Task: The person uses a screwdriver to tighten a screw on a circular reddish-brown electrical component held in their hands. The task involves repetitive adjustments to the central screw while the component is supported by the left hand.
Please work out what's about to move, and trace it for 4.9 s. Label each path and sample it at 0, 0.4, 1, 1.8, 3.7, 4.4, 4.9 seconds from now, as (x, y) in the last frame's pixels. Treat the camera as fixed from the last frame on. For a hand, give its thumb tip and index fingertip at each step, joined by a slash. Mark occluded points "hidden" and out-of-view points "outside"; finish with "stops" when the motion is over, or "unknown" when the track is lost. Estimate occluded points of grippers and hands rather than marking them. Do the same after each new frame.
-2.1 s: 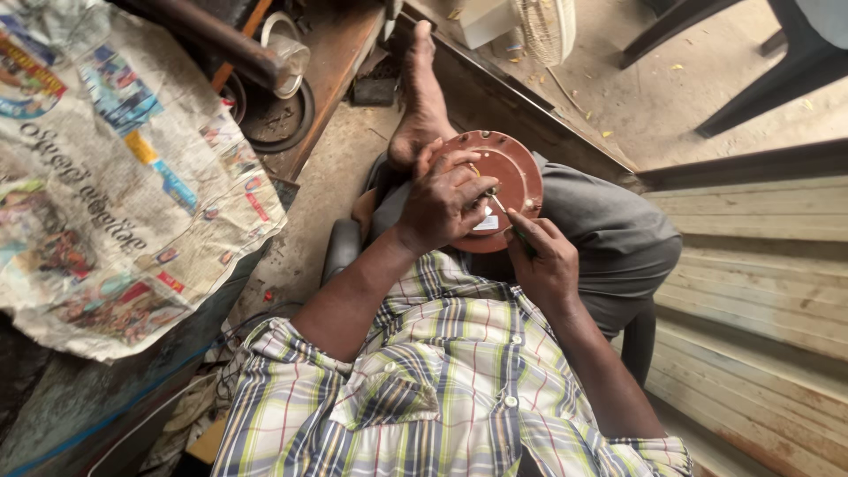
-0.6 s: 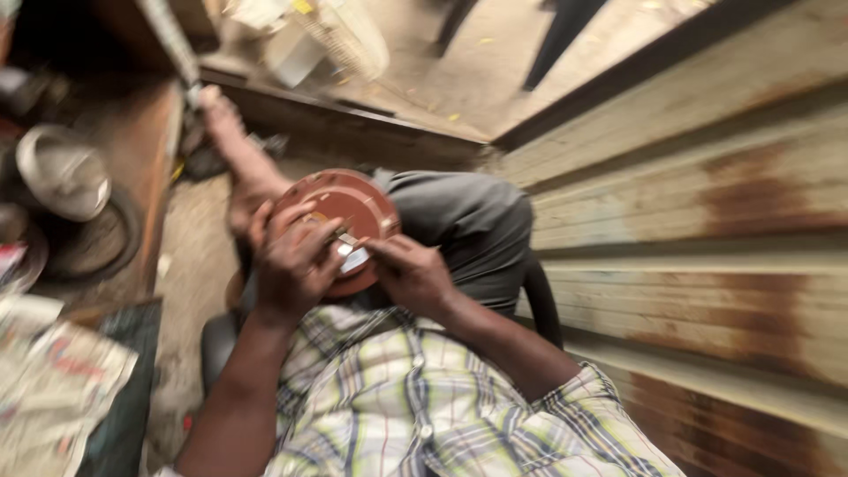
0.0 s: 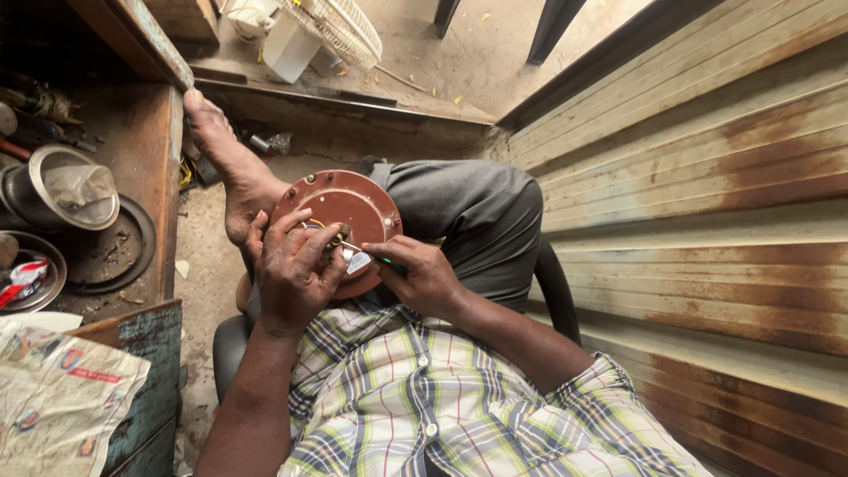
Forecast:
green-handled screwdriver: (376, 258) (375, 252) (373, 249) (387, 243) (376, 241) (385, 247) (383, 243)
round reddish-brown fan motor housing: (335, 233) (335, 228) (340, 226) (363, 216) (353, 213) stops
left hand: (342, 249)/(339, 228) (339, 243)/(336, 219) (344, 243)/(336, 219) (359, 225)/(361, 204) unknown
right hand: (372, 266)/(363, 246) (372, 260)/(364, 242) (375, 263)/(363, 240) (384, 255)/(382, 235) (372, 250)/(370, 231) stops

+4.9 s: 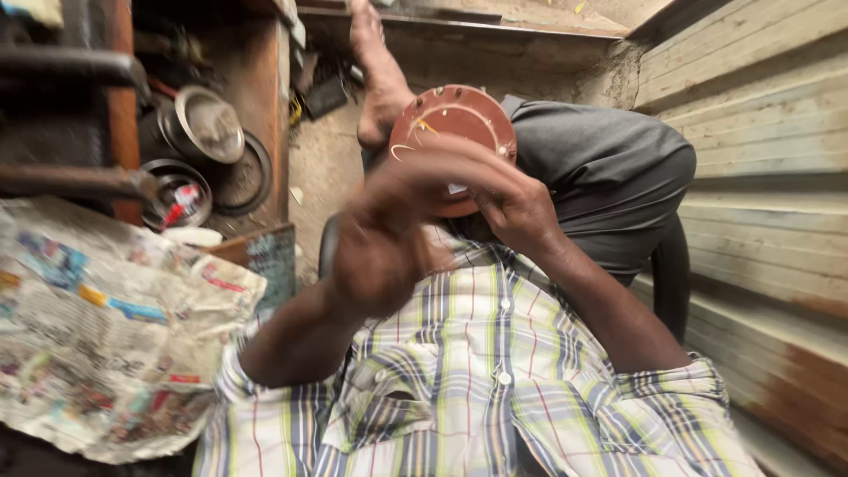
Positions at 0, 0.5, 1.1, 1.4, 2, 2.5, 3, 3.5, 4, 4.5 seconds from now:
left hand: (463, 255)/(482, 204) (451, 163)/(442, 135) (453, 164)/(446, 136) (456, 165)/(449, 138) (456, 164)/(451, 138) (458, 165)/(451, 140) (460, 163)/(452, 139) (458, 163)/(450, 139) (455, 160)/(447, 137) (448, 170)/(440, 149)

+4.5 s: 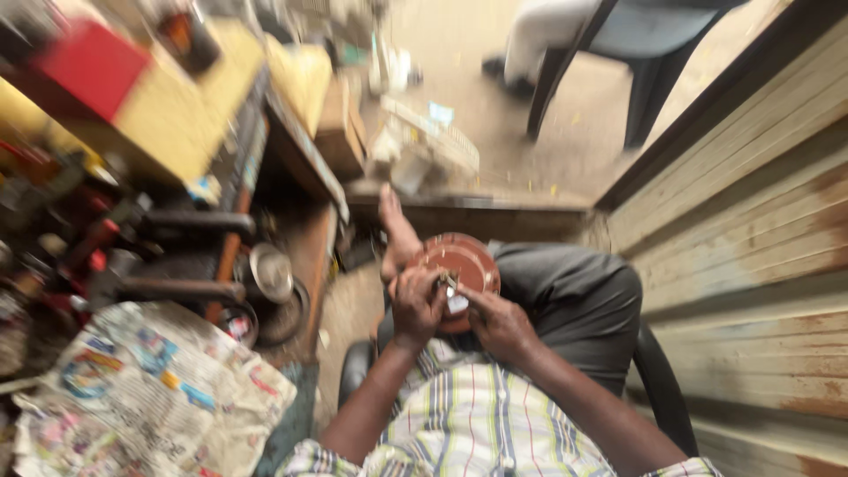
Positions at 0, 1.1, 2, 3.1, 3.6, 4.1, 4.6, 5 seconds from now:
green-handled screwdriver: (469, 302) (478, 303) (484, 305) (489, 304) stops
left hand: (445, 288)/(439, 271) (457, 287)/(460, 262) (466, 286)/(466, 263) stops
right hand: (470, 314)/(458, 286) (481, 322)/(471, 289) (486, 319)/(481, 289) (487, 315)/(482, 295) (488, 317)/(487, 291) (491, 315)/(484, 293) (486, 318)/(487, 298) (494, 317)/(487, 305)

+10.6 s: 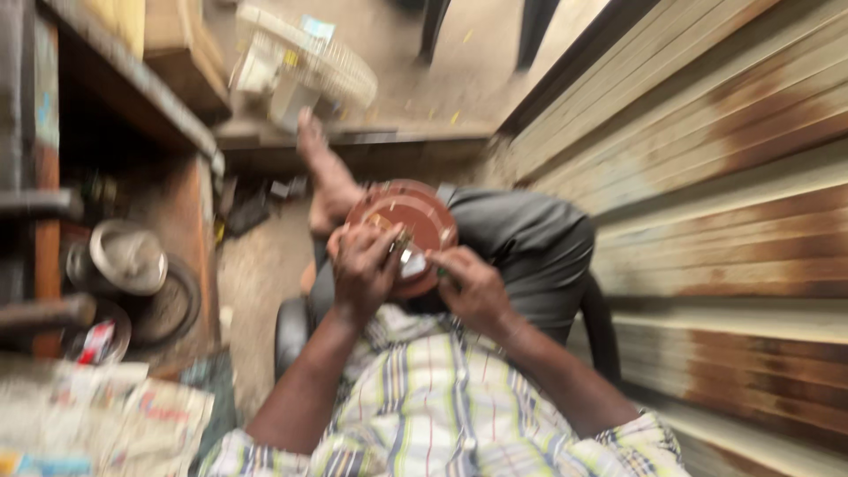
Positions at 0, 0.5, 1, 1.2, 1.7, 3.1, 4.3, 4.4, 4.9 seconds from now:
right hand: (439, 277)/(428, 254) (439, 272)/(435, 254) (444, 273)/(440, 257) (444, 274)/(440, 257) (445, 276)/(440, 255) (455, 277)/(452, 264) (444, 274)/(440, 266) stops

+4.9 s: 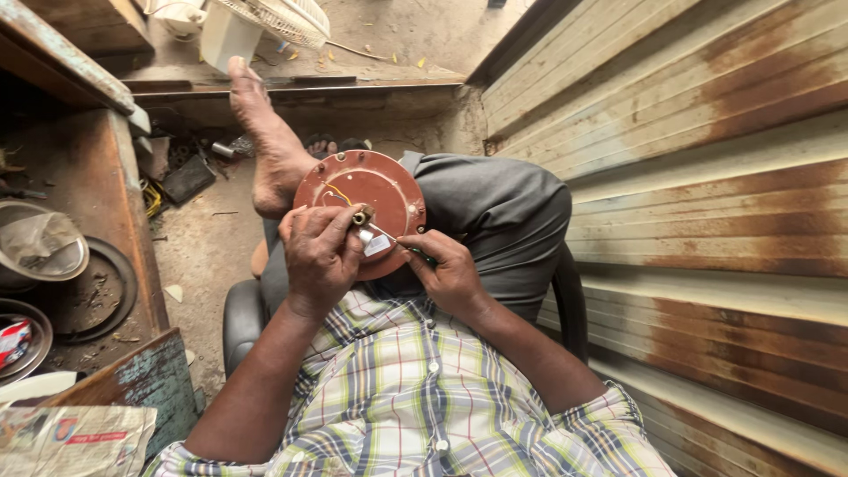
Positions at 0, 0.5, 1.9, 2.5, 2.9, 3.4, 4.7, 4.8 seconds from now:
right hand: (403, 254)/(400, 240) (402, 255)/(406, 238) (416, 244)/(417, 225) (410, 253)/(422, 226) (408, 254)/(422, 227) (418, 264)/(426, 233) (412, 256)/(423, 243) (414, 254)/(423, 245)

